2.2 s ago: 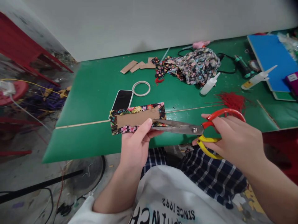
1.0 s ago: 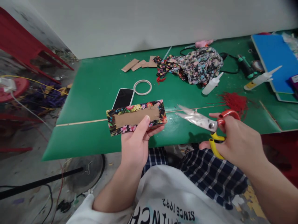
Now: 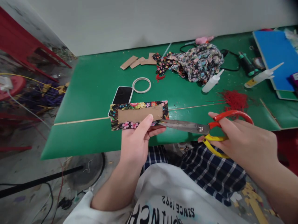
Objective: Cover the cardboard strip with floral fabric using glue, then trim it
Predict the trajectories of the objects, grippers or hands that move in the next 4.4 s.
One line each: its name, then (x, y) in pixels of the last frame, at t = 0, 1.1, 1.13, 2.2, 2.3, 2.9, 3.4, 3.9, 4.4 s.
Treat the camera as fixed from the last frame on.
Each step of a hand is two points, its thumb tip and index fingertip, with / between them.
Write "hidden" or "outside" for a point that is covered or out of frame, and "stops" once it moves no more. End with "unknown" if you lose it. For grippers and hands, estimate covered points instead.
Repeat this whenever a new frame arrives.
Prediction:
cardboard strip covered in floral fabric: (140, 115) (138, 116) (138, 116) (151, 115) (162, 116) (164, 107) (166, 106) (167, 105) (164, 113)
scissors with red and yellow handles: (204, 129) (204, 130) (204, 130) (213, 107) (201, 99) (193, 98) (192, 99) (194, 99) (194, 102)
left hand: (153, 114)/(154, 114) (151, 115)/(150, 110) (151, 115)/(150, 110) (165, 117)/(161, 111) (172, 119)/(168, 114) (168, 115)/(167, 118) (169, 117)/(159, 107) (167, 118)/(158, 105) (167, 117)/(166, 117)
right hand: (210, 132)/(212, 116) (208, 133)/(214, 119) (208, 133)/(214, 119) (198, 120)/(197, 114) (187, 117)/(187, 110) (176, 114)/(180, 109) (175, 115)/(179, 111) (175, 115)/(180, 111) (177, 119)/(178, 113)

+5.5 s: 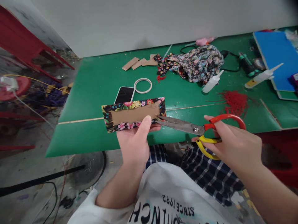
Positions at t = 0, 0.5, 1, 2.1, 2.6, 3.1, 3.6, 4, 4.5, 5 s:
cardboard strip covered in floral fabric: (134, 114) (135, 115) (133, 115) (134, 116) (149, 112) (162, 114) (144, 107) (143, 107) (150, 106) (153, 107)
scissors with red and yellow handles: (199, 130) (199, 130) (209, 129) (202, 129) (215, 114) (203, 98) (201, 130) (202, 130) (209, 130) (208, 128)
left hand: (150, 116)/(141, 110) (152, 116)/(143, 111) (150, 115)/(140, 110) (152, 116)/(144, 113) (161, 116)/(155, 113) (170, 121)/(165, 115) (151, 114)/(150, 112) (150, 115)/(150, 113) (155, 113)/(156, 106) (157, 112)/(160, 109)
right hand: (202, 134)/(208, 117) (203, 134)/(211, 112) (200, 136)/(212, 118) (207, 133)/(212, 115) (196, 127)/(197, 120) (185, 114)/(184, 110) (198, 138)/(209, 125) (205, 134)/(213, 123) (209, 133)/(225, 126) (211, 131)/(226, 125)

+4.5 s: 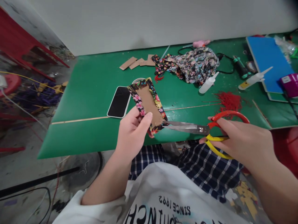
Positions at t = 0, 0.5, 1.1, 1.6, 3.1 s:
cardboard strip covered in floral fabric: (148, 106) (151, 107) (151, 107) (148, 104) (155, 109)
scissors with red and yellow handles: (205, 129) (204, 128) (206, 126) (198, 130) (217, 114)
left hand: (153, 113)/(154, 106) (155, 112)/(157, 109) (155, 111)/(157, 109) (156, 113)/(156, 110) (161, 115)/(160, 111)
right hand: (205, 133)/(220, 126) (207, 131)/(221, 125) (207, 129)/(215, 123) (199, 139)/(210, 128) (194, 123)/(198, 122)

